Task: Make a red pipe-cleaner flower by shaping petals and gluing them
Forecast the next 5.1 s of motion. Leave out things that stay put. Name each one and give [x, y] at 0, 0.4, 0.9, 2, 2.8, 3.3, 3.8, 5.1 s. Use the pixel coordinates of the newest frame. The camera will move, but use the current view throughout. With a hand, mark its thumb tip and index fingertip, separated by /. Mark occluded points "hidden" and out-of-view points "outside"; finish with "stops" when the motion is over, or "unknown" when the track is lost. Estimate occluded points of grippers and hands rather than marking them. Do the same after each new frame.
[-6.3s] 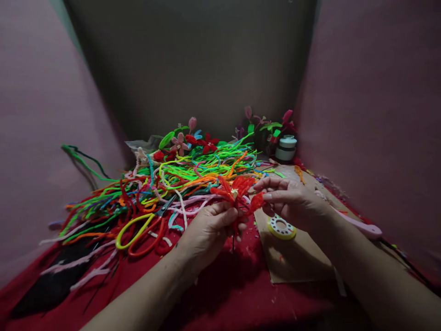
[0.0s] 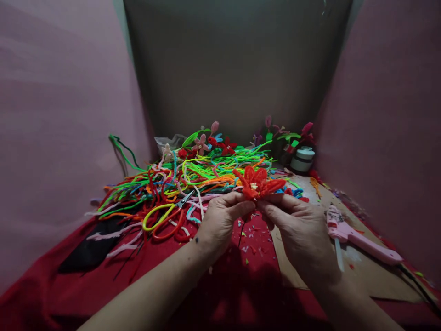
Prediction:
red pipe-cleaner flower: [254, 185] [253, 186] [255, 188] [265, 198] [268, 203] [239, 175] [247, 180] [237, 178]
red pipe-cleaner petal: [274, 187] [273, 188] [273, 190] [285, 207] [287, 212] hidden hidden hidden
yellow tape roll: hidden hidden hidden hidden hidden [295, 231] [294, 219] hidden
left hand: [254, 205]/[254, 209] [254, 206]/[249, 216] [256, 211]/[253, 214] [265, 216]/[267, 229] [267, 219]/[263, 232] [244, 192]/[243, 199] [250, 195]/[251, 202] [241, 190]/[245, 196]
right hand: [260, 203]/[256, 198] [258, 204]/[254, 201] [255, 203]/[256, 203] [267, 211]/[265, 226] [271, 211]/[265, 233] [288, 233]/[281, 217] [291, 222]/[281, 206] [254, 205]/[249, 212]

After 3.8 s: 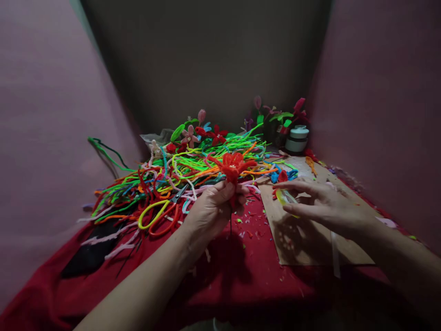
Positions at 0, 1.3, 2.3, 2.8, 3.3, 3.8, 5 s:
red pipe-cleaner flower: [232, 167] [223, 167] [244, 177] [244, 178] [249, 181] [252, 176] [258, 184]
yellow tape roll: [286, 201] hidden hidden hidden hidden [256, 205] hidden
left hand: [236, 183]/[239, 190] [228, 178]/[233, 184] [247, 192]/[245, 198] [242, 189]/[244, 200] [246, 194]/[247, 208] [251, 197]/[239, 183] [246, 200]/[250, 199]
right hand: [282, 205]/[273, 190] [243, 192]/[240, 200] [243, 187]/[244, 193] [244, 190]/[239, 202] [246, 196]/[244, 194] [248, 187]/[243, 182] [252, 197]/[245, 189]

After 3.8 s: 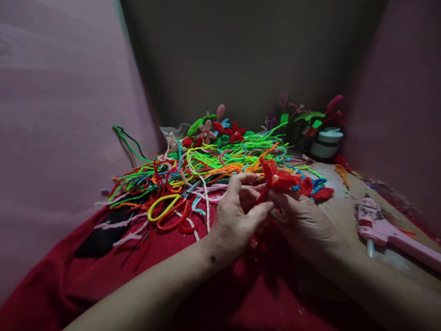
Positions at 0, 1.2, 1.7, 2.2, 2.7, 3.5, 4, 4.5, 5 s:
red pipe-cleaner flower: [276, 179] [284, 190] [281, 184] [283, 189] [280, 181] [275, 180] [274, 177] [277, 178] [278, 179]
left hand: [272, 203]/[259, 185] [268, 207]/[272, 206] [267, 200]/[268, 203] [276, 204]/[270, 217] [271, 199]/[265, 218] [267, 199]/[268, 211] [272, 195]/[273, 207] [273, 202]/[272, 203] [272, 194]/[266, 209]
right hand: [270, 191]/[264, 185] [275, 204]/[267, 193] [271, 192]/[266, 191] [281, 197]/[265, 192] [275, 194]/[265, 189] [274, 195]/[263, 186] [274, 194]/[267, 188] stops

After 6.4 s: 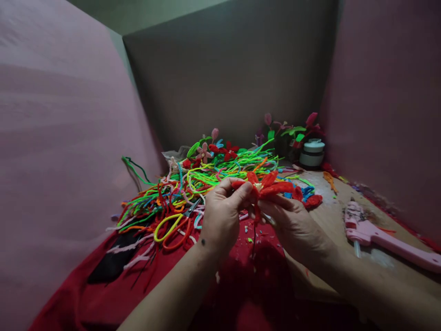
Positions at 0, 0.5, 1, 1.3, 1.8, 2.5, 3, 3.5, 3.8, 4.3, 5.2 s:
red pipe-cleaner flower: [258, 187] [258, 179] [254, 179] [253, 184] [258, 213] [270, 208] [268, 205] [271, 199] [268, 202] [271, 202] [267, 204]
left hand: [253, 183]/[250, 190] [256, 195]/[264, 189] [242, 195]/[251, 197] [226, 182]/[238, 172] [280, 184]/[270, 194] [283, 208]/[279, 201] [282, 255]/[273, 168] [261, 228]/[262, 186] [250, 218]/[261, 215] [245, 229]/[263, 219] [243, 229]/[260, 225]
right hand: [261, 204]/[258, 201] [254, 196]/[248, 198] [256, 191]/[249, 200] [256, 198]/[247, 208] [267, 223]/[266, 241] [267, 224]/[258, 238] [269, 219]/[260, 230] [275, 213]/[258, 207] [274, 219]/[257, 223] [281, 218]/[258, 217] [272, 220]/[256, 227]

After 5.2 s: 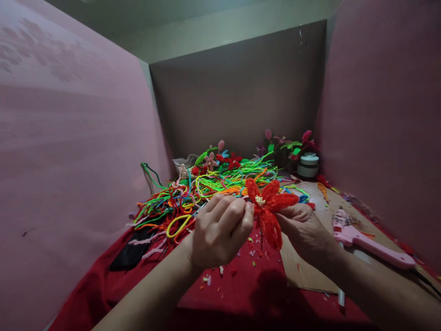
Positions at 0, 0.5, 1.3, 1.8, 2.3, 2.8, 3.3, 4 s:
red pipe-cleaner flower: [263, 202] [260, 216] [260, 212] [262, 218] [263, 223] [271, 225] [270, 199] [269, 183]
left hand: [245, 220]/[257, 215] [257, 222]/[252, 230] [250, 194]/[246, 207] [246, 202]/[247, 204] [270, 196]/[262, 206] [288, 221]/[292, 216] [279, 197]/[268, 171] [266, 203]/[264, 197]
right hand: [266, 214]/[254, 221] [264, 227]/[254, 226] [263, 219]/[253, 213] [267, 226]/[256, 231] [269, 231]/[265, 240] [264, 224]/[259, 237] [269, 210]/[260, 213] [267, 186]/[261, 187]

